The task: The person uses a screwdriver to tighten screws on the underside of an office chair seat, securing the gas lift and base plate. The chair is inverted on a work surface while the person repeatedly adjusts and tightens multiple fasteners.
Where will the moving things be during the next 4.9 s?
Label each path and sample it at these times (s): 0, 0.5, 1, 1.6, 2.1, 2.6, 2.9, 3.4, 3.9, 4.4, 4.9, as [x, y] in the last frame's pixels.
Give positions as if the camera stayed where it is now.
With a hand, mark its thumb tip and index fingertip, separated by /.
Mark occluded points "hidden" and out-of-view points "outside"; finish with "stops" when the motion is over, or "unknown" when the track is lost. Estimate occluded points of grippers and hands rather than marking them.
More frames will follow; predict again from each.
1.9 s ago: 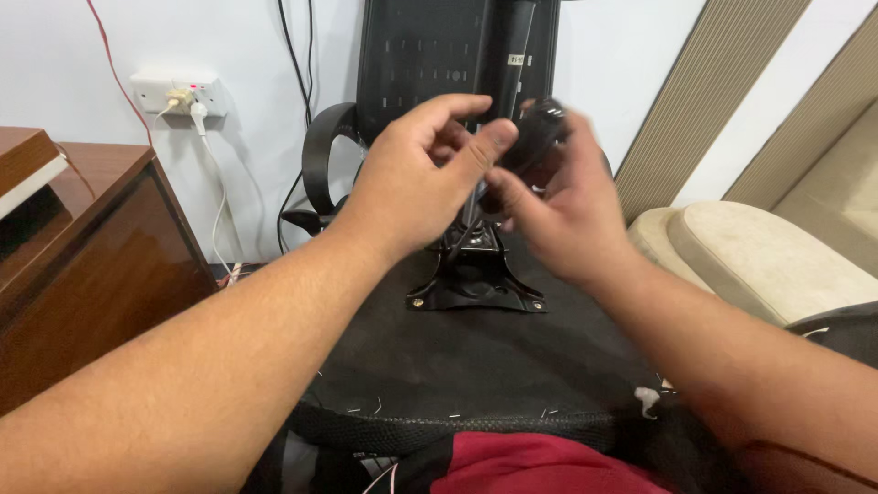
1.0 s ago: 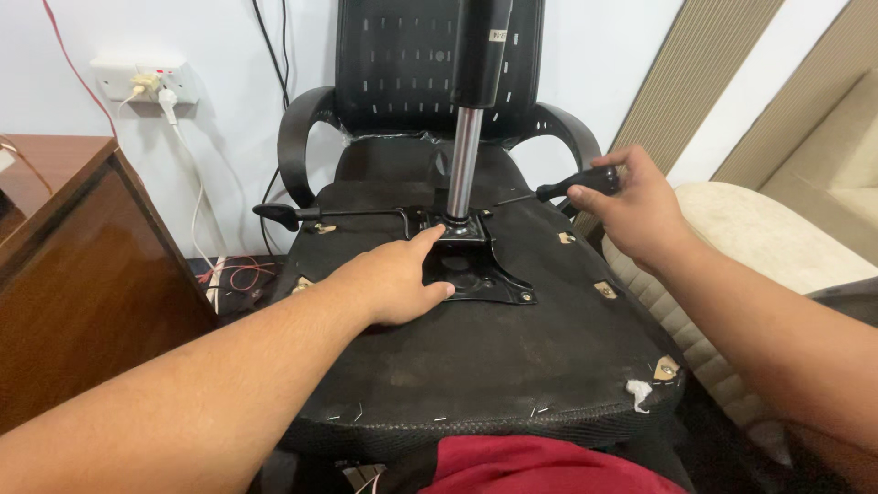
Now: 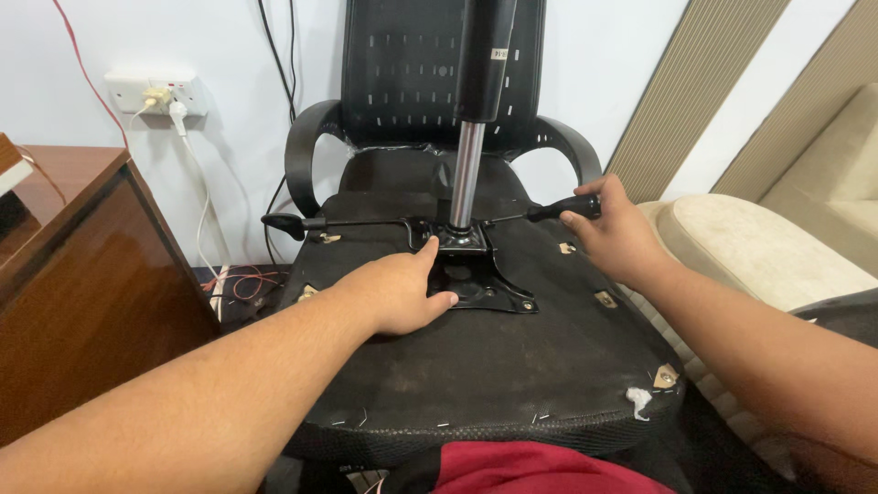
black-handled screwdriver: [553, 210] [543, 205] [524, 176] [513, 170] stops
right hand: [566, 218]/[584, 196] [559, 212]/[573, 188] [534, 160]/[535, 149] [524, 142]/[532, 131] [516, 143]/[525, 130] [515, 143]/[523, 135] [505, 142]/[521, 122] [506, 151]/[519, 130] [505, 147]/[519, 128] [504, 143]/[517, 123] [515, 148]/[518, 133]

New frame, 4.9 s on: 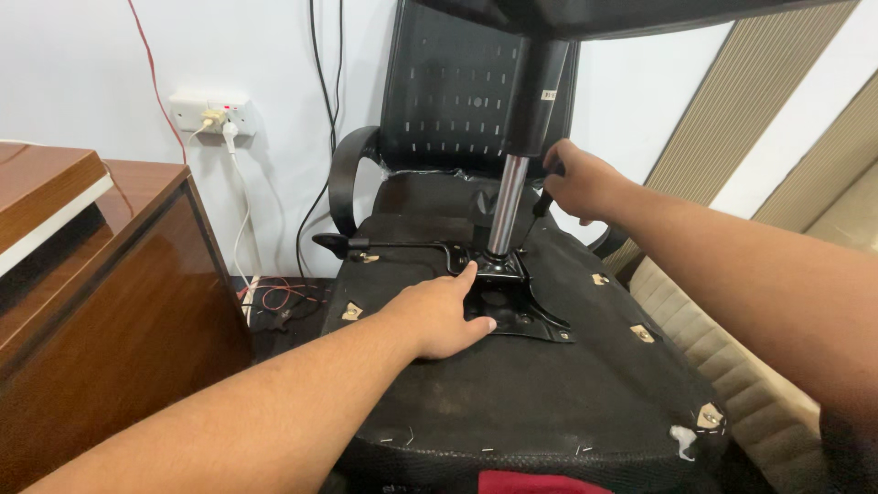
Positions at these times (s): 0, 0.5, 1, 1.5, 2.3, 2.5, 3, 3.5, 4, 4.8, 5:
left hand: [487, 325]/[467, 259] [487, 325]/[467, 258] [487, 325]/[467, 258] [488, 325]/[467, 261] [490, 324]/[466, 262] [489, 324]/[467, 260] [489, 323]/[465, 260] [503, 316]/[468, 258] [499, 302]/[467, 260] [499, 308]/[468, 258] [498, 309]/[468, 259]
right hand: [551, 182]/[554, 168] [549, 176]/[558, 173] [557, 177]/[567, 170] [544, 167]/[553, 167] [542, 163]/[550, 163] [550, 171]/[553, 158] [552, 170]/[555, 167] [554, 175]/[557, 169] [558, 177]/[563, 177] [551, 177]/[560, 161] [542, 172]/[560, 172]

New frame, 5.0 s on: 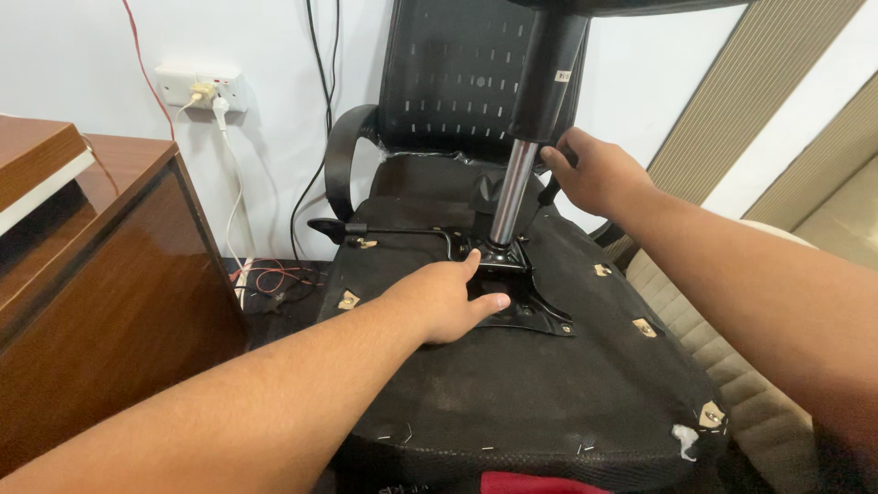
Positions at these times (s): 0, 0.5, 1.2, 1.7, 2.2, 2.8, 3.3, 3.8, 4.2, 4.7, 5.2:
black-handled screwdriver: [549, 192] [549, 194] [529, 223] [545, 232] [536, 254] [535, 241] [533, 238] [537, 245] [554, 231] [556, 231] [574, 224]
left hand: [502, 301]/[471, 247] [500, 304]/[470, 246] [507, 306]/[470, 246] [500, 312]/[477, 247] [502, 313]/[474, 247] [518, 242]/[502, 226] [515, 229]/[492, 224] [525, 227]/[490, 227] [517, 234]/[487, 226] [512, 255]/[489, 223] [515, 259]/[495, 228]
right hand: [550, 158]/[568, 159] [549, 147]/[565, 154] [519, 230]/[528, 215] [540, 240]/[538, 227] [533, 266]/[528, 249] [534, 271]/[517, 240] [532, 279]/[515, 243] [534, 289]/[518, 245] [541, 245]/[558, 225] [557, 235]/[570, 222] [587, 214]/[615, 198]

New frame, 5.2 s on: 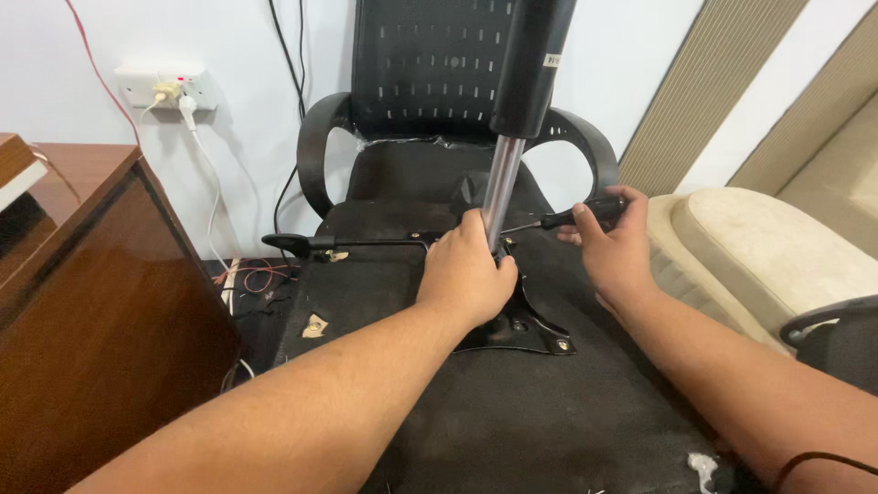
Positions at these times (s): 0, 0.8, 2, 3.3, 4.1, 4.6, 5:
black-handled screwdriver: [565, 218] [570, 222] [571, 215] [531, 176] [532, 179] [536, 178] [528, 181]
right hand: [578, 208]/[606, 189] [583, 213]/[616, 191] [582, 205]/[615, 182] [532, 139]/[544, 136] [532, 150]/[543, 138] [532, 143]/[548, 139] [528, 153]/[537, 142]

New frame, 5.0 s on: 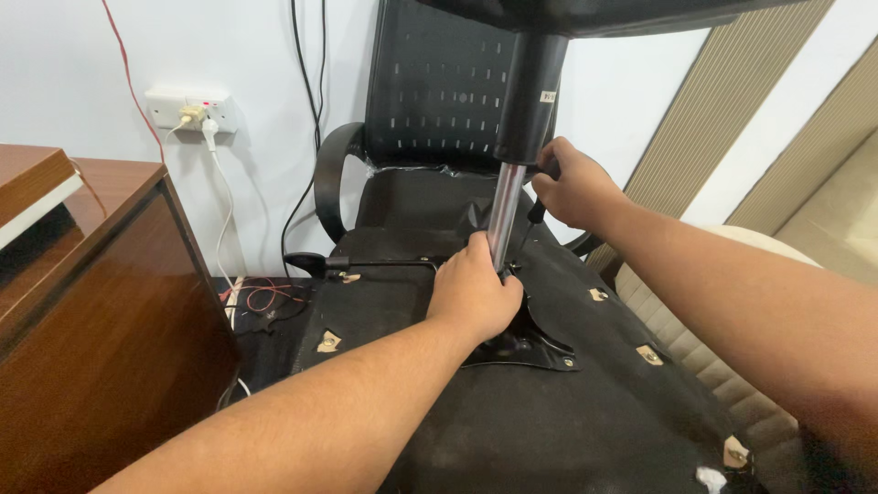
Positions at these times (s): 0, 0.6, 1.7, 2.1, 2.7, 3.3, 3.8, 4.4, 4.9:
right hand: [537, 182]/[546, 172] [549, 172]/[567, 176] [549, 176]/[558, 172] [559, 168]/[564, 168] [567, 178]/[570, 174] [556, 171]/[564, 181] [552, 167]/[562, 173] [540, 182]/[553, 168] [549, 178]/[562, 174]

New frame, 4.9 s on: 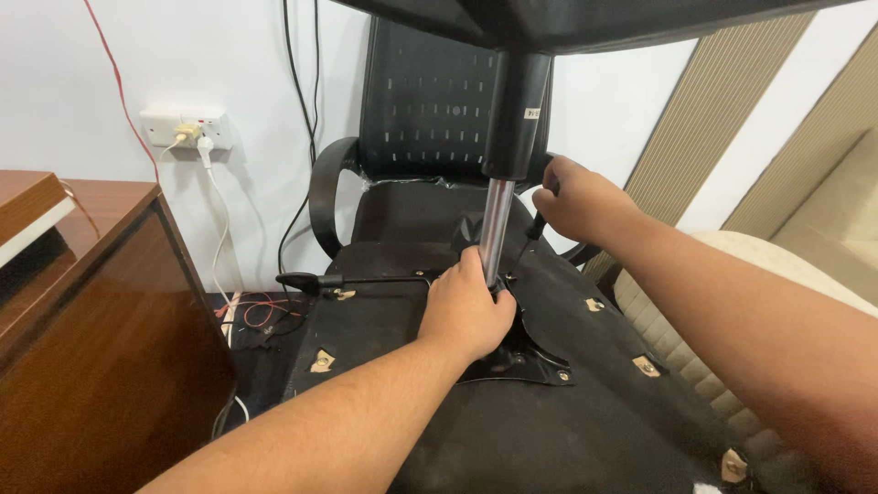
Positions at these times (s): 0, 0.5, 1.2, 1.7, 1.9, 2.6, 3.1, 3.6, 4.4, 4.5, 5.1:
right hand: [539, 194]/[551, 189] [542, 191]/[554, 179] [547, 192]/[552, 188] [545, 190]/[553, 181] [545, 184]/[559, 190] [542, 196]/[555, 193] [544, 193]/[557, 189] [545, 196]/[562, 190] [549, 198]/[570, 192] [550, 202]/[565, 192] [559, 200]/[573, 187]

